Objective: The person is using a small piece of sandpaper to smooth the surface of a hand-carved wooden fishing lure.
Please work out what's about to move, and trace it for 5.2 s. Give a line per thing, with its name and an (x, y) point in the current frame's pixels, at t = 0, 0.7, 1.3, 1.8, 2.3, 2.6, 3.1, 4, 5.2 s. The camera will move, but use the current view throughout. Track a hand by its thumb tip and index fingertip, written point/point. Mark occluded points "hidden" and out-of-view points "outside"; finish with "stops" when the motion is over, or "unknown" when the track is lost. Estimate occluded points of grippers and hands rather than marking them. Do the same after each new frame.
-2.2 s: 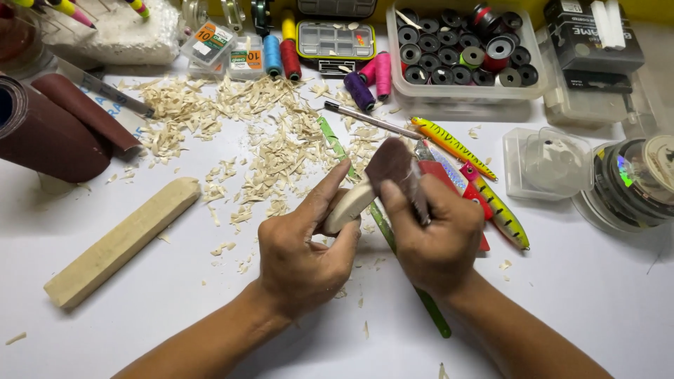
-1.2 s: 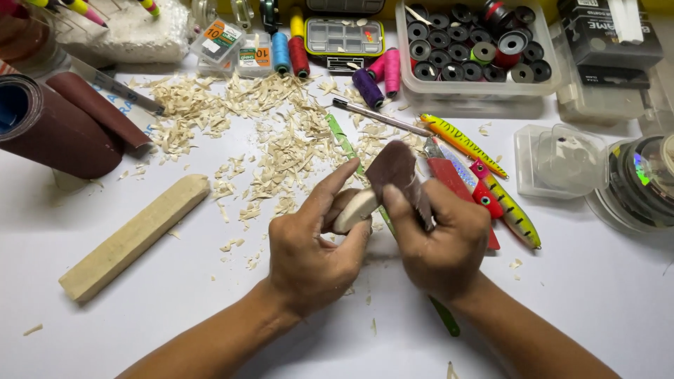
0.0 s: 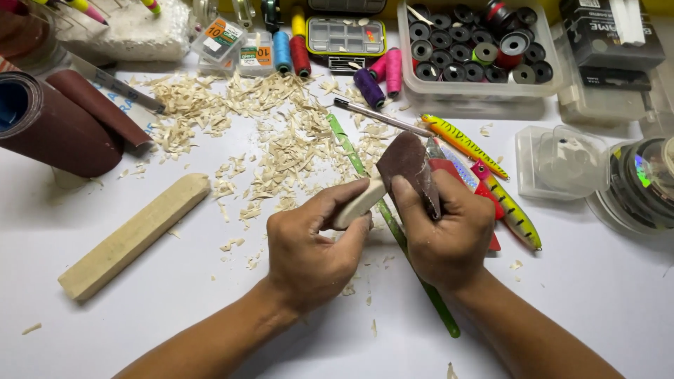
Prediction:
small carved wooden lure body: (361, 202) (362, 200) (351, 206) (351, 206) (350, 201) (354, 190) (361, 189) (354, 202) (355, 206)
folded piece of maroon sandpaper: (409, 168) (414, 166) (396, 187) (393, 190) (394, 185) (408, 170) (421, 159) (399, 178) (401, 184)
right hand: (403, 180)/(438, 224) (407, 177)/(438, 223) (387, 201)/(423, 243) (385, 203)/(423, 245) (386, 198)/(425, 241) (398, 181)/(428, 224) (413, 170)/(436, 213) (392, 190)/(427, 235) (392, 196)/(430, 239)

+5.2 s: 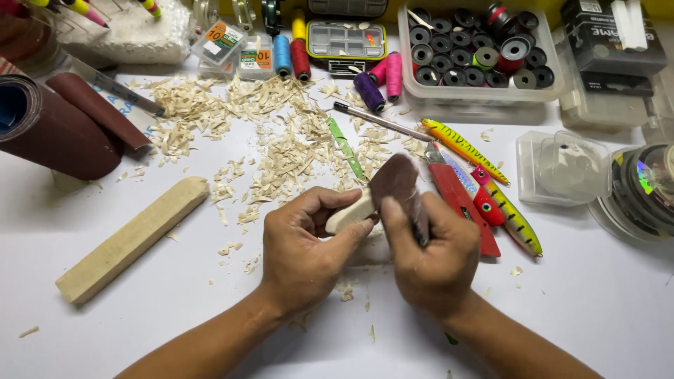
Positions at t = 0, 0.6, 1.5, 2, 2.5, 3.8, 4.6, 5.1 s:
folded piece of maroon sandpaper: (399, 191) (405, 178) (407, 183) (408, 183) (407, 183) (410, 180) (411, 178) (414, 175)
left hand: (370, 221)/(360, 197) (367, 219)/(358, 197) (368, 221)/(357, 206) stops
right hand: (390, 203)/(428, 247) (397, 189)/(431, 233) (397, 196)/(418, 238) (399, 195)/(424, 237) (397, 194)/(422, 239) (402, 192)/(425, 235) (404, 188)/(427, 230) (407, 186)/(434, 230)

